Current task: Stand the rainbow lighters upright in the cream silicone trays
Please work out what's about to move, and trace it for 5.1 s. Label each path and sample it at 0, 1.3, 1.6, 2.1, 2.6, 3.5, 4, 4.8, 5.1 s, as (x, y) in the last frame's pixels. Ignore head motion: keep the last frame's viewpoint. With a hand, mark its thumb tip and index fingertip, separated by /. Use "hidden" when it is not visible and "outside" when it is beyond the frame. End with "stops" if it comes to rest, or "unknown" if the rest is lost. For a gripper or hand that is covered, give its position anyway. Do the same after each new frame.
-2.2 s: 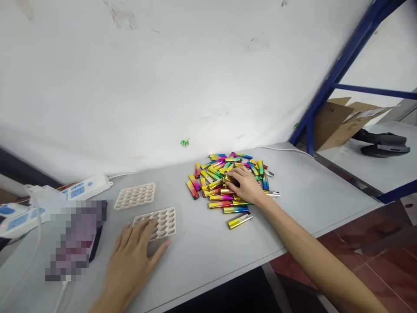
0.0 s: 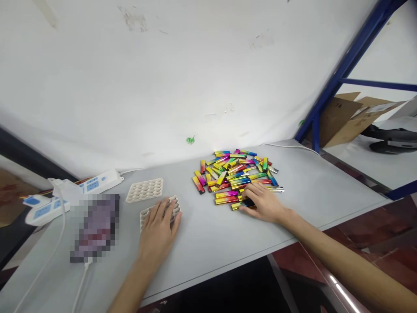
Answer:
cream silicone tray: (160, 215) (160, 215) (160, 215) (160, 215) (160, 215) (171, 223) (219, 214) stops
silver and gold lighter: (241, 204) (249, 191) stops
blue and gold lighter: hidden (206, 155) (199, 157) (197, 161) (194, 163) stops
left hand: (178, 215)/(175, 202) (177, 215)/(175, 203) (177, 215)/(176, 203) (177, 215)/(176, 203) (177, 215)/(175, 203) (187, 226)/(183, 222) (231, 229)/(229, 214) (194, 227)/(194, 216) (205, 237)/(210, 222)
right hand: (240, 208)/(243, 201) (202, 157)/(209, 157) (196, 157)/(201, 157) (195, 162)/(200, 161) (194, 165)/(196, 162) (226, 183)/(223, 182) (231, 196)/(231, 199) (240, 183)/(241, 190) (235, 199)/(234, 199)

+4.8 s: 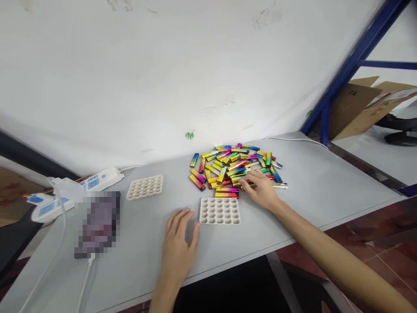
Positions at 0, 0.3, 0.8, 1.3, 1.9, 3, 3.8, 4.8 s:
cream silicone tray: (220, 210) (220, 210) (216, 220) (219, 222) (216, 219) (216, 217) (222, 227) (217, 219)
red and gold lighter: (227, 195) (227, 195) (227, 196) (231, 188) (235, 176) (234, 177) (203, 208) (197, 212)
left hand: (195, 225)/(194, 213) (206, 235)/(211, 220) (209, 234)/(203, 215) (211, 238)/(206, 218) (207, 233)/(203, 215) (209, 232)/(197, 207) (213, 243)/(195, 208) (207, 234)/(193, 209)
right hand: (242, 180)/(243, 187) (237, 196)/(235, 196) (237, 205)/(237, 197) (249, 166)/(246, 172) (236, 162)/(234, 183) (233, 164)/(234, 184) (201, 216)/(201, 205) (222, 195)/(226, 193)

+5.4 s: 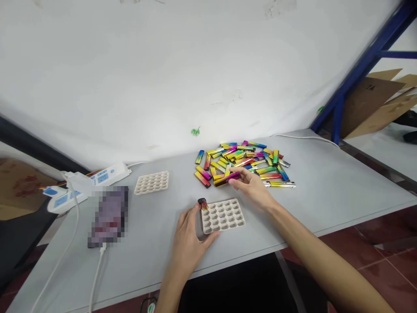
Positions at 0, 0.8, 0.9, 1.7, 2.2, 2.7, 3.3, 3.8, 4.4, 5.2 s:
magenta and gold lighter: (227, 178) (246, 181) (246, 181) (241, 182) (214, 204) (212, 207) stops
silver and gold lighter: (258, 186) (258, 186) (258, 186) (258, 186) (258, 186) (258, 186) (257, 185) (256, 187) (247, 178) (248, 179)
left hand: (212, 230)/(199, 206) (213, 230)/(201, 206) (213, 230)/(200, 206) (218, 234)/(204, 209) (222, 241)/(206, 220) (219, 238)/(205, 213) (216, 232)/(201, 206) stops
right hand: (229, 181)/(228, 171) (242, 169)/(248, 188) (243, 170)/(248, 189) (242, 168)/(236, 186) (212, 209)/(215, 198) (211, 211)/(211, 201) (267, 189)/(267, 185) (261, 173)/(260, 178) (245, 163)/(248, 184) (244, 167)/(249, 186)

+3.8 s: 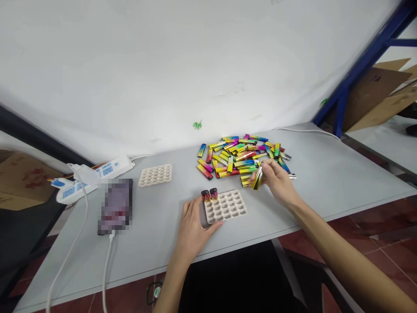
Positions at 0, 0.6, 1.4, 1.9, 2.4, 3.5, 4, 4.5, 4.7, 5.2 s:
silver and gold lighter: (257, 177) (249, 168) (250, 170) (222, 177) (219, 192) stops
blue and gold lighter: hidden hidden hidden hidden (250, 177) (252, 176) (238, 159) (241, 170) (244, 172) (245, 172)
right hand: (263, 164)/(261, 169) (247, 154)/(250, 175) (246, 159)/(251, 177) (225, 181)/(228, 180) (220, 194)/(219, 189) (256, 179)/(257, 177) (237, 155)/(236, 164) (238, 160)/(239, 177) (241, 161)/(243, 177) (241, 160)/(244, 178)

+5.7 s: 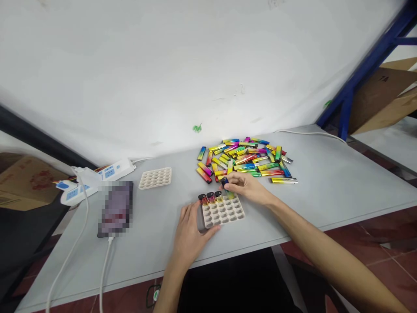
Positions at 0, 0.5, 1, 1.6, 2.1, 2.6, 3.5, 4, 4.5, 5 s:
green and gold lighter: (251, 174) (251, 174) (251, 173) (250, 172) (237, 164) (247, 169) (249, 170) (241, 170) (234, 182) (234, 186)
right hand: (225, 187)/(225, 187) (225, 195)/(226, 190) (244, 174)/(245, 174) (251, 175)/(253, 173) (238, 158)/(237, 172) (244, 157)/(248, 177) (246, 158)/(252, 176) (243, 160)/(240, 172) (230, 180)/(235, 180) (231, 186)/(233, 182)

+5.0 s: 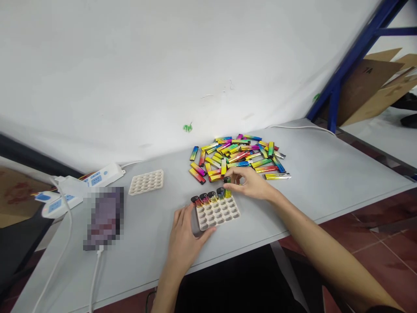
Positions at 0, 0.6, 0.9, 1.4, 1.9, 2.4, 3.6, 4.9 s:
cream silicone tray: (218, 211) (217, 211) (218, 212) (218, 211) (216, 213) (217, 213) (217, 202) (217, 202)
red and gold lighter: (244, 189) (244, 189) (244, 189) (244, 189) (244, 189) (251, 183) (230, 161) (228, 167)
left hand: (210, 224)/(195, 203) (210, 225)/(195, 204) (211, 225)/(194, 204) (211, 225)/(193, 203) (211, 227)/(194, 205) (212, 226)/(196, 204) (211, 216)/(200, 185) (209, 211)/(200, 191)
right hand: (224, 187)/(227, 182) (226, 196)/(229, 189) (228, 186)/(227, 185) (235, 168)/(233, 181) (236, 172)/(236, 177) (252, 182)/(250, 175) (241, 153)/(232, 159) (234, 160)/(237, 171)

